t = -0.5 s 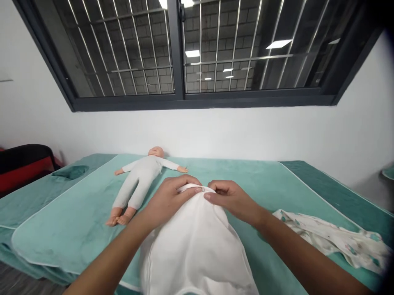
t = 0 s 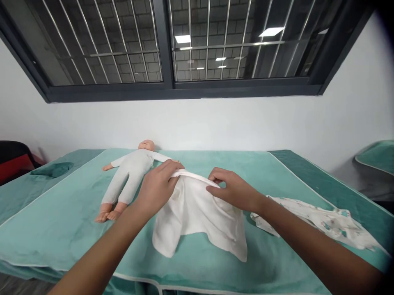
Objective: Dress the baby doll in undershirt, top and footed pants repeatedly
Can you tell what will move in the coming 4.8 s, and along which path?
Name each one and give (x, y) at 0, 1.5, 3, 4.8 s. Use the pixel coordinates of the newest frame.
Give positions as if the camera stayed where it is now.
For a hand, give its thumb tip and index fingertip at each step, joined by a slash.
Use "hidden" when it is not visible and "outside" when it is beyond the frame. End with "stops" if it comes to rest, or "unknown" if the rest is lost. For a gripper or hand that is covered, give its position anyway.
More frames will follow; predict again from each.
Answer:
white patterned baby top: (198, 211) (178, 188) (200, 185) (184, 181)
left hand: (177, 174)/(183, 173) (151, 158)/(153, 155) (192, 171)/(187, 165) (128, 165)/(131, 171)
right hand: (211, 186)/(213, 186) (234, 168)/(227, 165) (213, 173)/(211, 164) unknown

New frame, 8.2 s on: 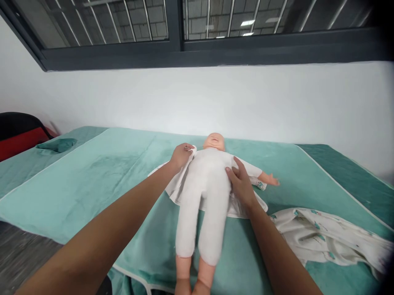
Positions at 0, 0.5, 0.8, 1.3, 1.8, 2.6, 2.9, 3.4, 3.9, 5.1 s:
white patterned baby top: (191, 179) (199, 181) (202, 185) (228, 190) (223, 189) (223, 188) (224, 186) (230, 186) (219, 171) (206, 159)
baby doll: (207, 182) (207, 188) (205, 188) (205, 190) (198, 188) (198, 188) (196, 188) (199, 203) (202, 172) (202, 172)
left hand: (192, 151)/(194, 149) (215, 145)/(214, 149) (215, 156)/(215, 153) (240, 173)/(244, 166) (225, 156)/(232, 155) (226, 156)/(232, 154) (222, 158)/(228, 158) (228, 162)/(227, 152) (215, 147)/(219, 147) (187, 158)/(189, 154)
right hand: (227, 168)/(232, 158) (220, 171)/(222, 160) (248, 166)/(244, 166) (280, 169)/(272, 168) (237, 169)/(238, 171) (243, 164)/(242, 166) (267, 159)/(263, 165) (252, 163)/(243, 159) (234, 196)/(223, 166) (221, 162)/(218, 159)

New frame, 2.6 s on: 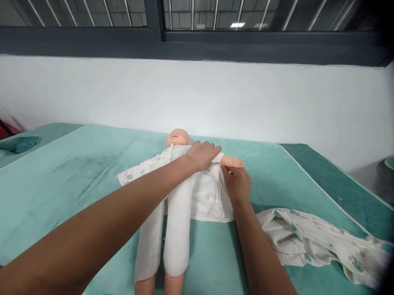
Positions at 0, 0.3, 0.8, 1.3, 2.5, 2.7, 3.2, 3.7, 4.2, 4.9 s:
white patterned baby top: (204, 193) (205, 190) (208, 192) (199, 174) (189, 161) (183, 161) (184, 160) (186, 162) (183, 163) (187, 163)
baby doll: (177, 193) (175, 193) (180, 210) (183, 175) stops
left hand: (209, 158)/(215, 156) (204, 160)/(211, 160) (211, 164)/(211, 154) (197, 149)/(202, 149) (166, 161)/(170, 156) (160, 179)/(163, 166) (158, 181)/(160, 182) (160, 182)/(163, 177) (148, 179)/(152, 176) (134, 157)/(137, 146)
right hand: (226, 167)/(225, 168) (248, 161)/(246, 168) (231, 166)/(224, 162) (211, 204)/(203, 170) (203, 165)/(200, 161) (198, 177)/(204, 167) (209, 188)/(207, 184) (207, 190)/(207, 183) (205, 190)/(202, 190) (228, 166)/(236, 157)

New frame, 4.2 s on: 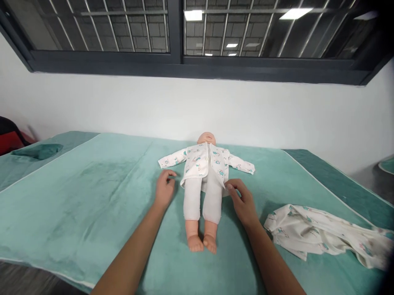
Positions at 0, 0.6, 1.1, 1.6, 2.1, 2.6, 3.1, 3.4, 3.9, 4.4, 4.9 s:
white patterned baby top: (206, 164) (207, 164) (207, 164) (208, 164) (202, 171) stops
white patterned baby pants: (325, 234) (325, 234) (325, 234) (325, 234) (325, 234) (325, 234) (303, 223) (247, 240) hidden hidden hidden
left hand: (173, 179)/(176, 176) (153, 160)/(156, 151) (152, 161)/(154, 153) (158, 164)/(153, 156) (157, 167)/(150, 160) unknown
right hand: (230, 187)/(226, 187) (244, 167)/(249, 159) (250, 168)/(254, 162) unknown

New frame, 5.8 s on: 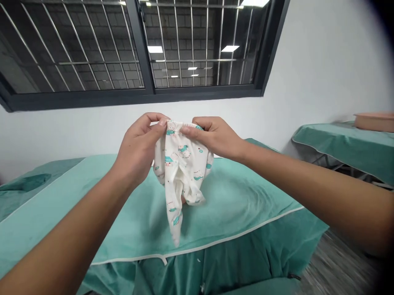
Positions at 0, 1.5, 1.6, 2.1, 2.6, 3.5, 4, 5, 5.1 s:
white patterned baby pants: (182, 164) (183, 168) (180, 171) (187, 181) (190, 202) (190, 185) (188, 180) (186, 172) (187, 169)
left hand: (167, 117)/(170, 122) (182, 152)/(186, 153) (181, 152)/(185, 154) (185, 166)/(188, 165) (194, 188)/(193, 192) (194, 167)/(194, 164) (187, 160)/(187, 157) (187, 158)/(185, 160) (186, 158)/(184, 161)
right hand: (182, 127)/(201, 139) (186, 155)/(183, 166) (183, 166)/(181, 172) (191, 174)/(186, 176) (195, 189)/(195, 196) (204, 170)/(203, 171) (200, 162)/(201, 165) (183, 164)/(183, 165) (186, 164)/(185, 164)

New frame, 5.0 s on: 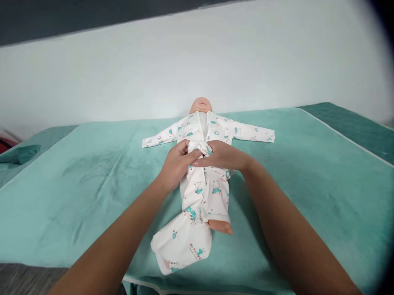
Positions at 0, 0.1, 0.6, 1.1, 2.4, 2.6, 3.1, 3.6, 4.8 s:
white patterned baby pants: (198, 201) (200, 197) (201, 191) (198, 196) (199, 180) (198, 189) (204, 216) (199, 230) (190, 191)
left hand: (203, 150)/(198, 151) (202, 151)/(197, 155) (205, 146)/(207, 157) (202, 132)/(206, 136) (191, 148)/(197, 155) (196, 166)/(200, 173) (196, 210)/(195, 205) (177, 248)/(173, 240) (173, 166)/(168, 157)
right hand: (194, 161)/(193, 160) (201, 163)/(197, 160) (206, 148)/(197, 139) (199, 170)/(192, 160) (199, 157)/(189, 149) (196, 161)/(189, 154) (202, 184)/(196, 182) (203, 195)/(196, 196) (183, 172)/(187, 172)

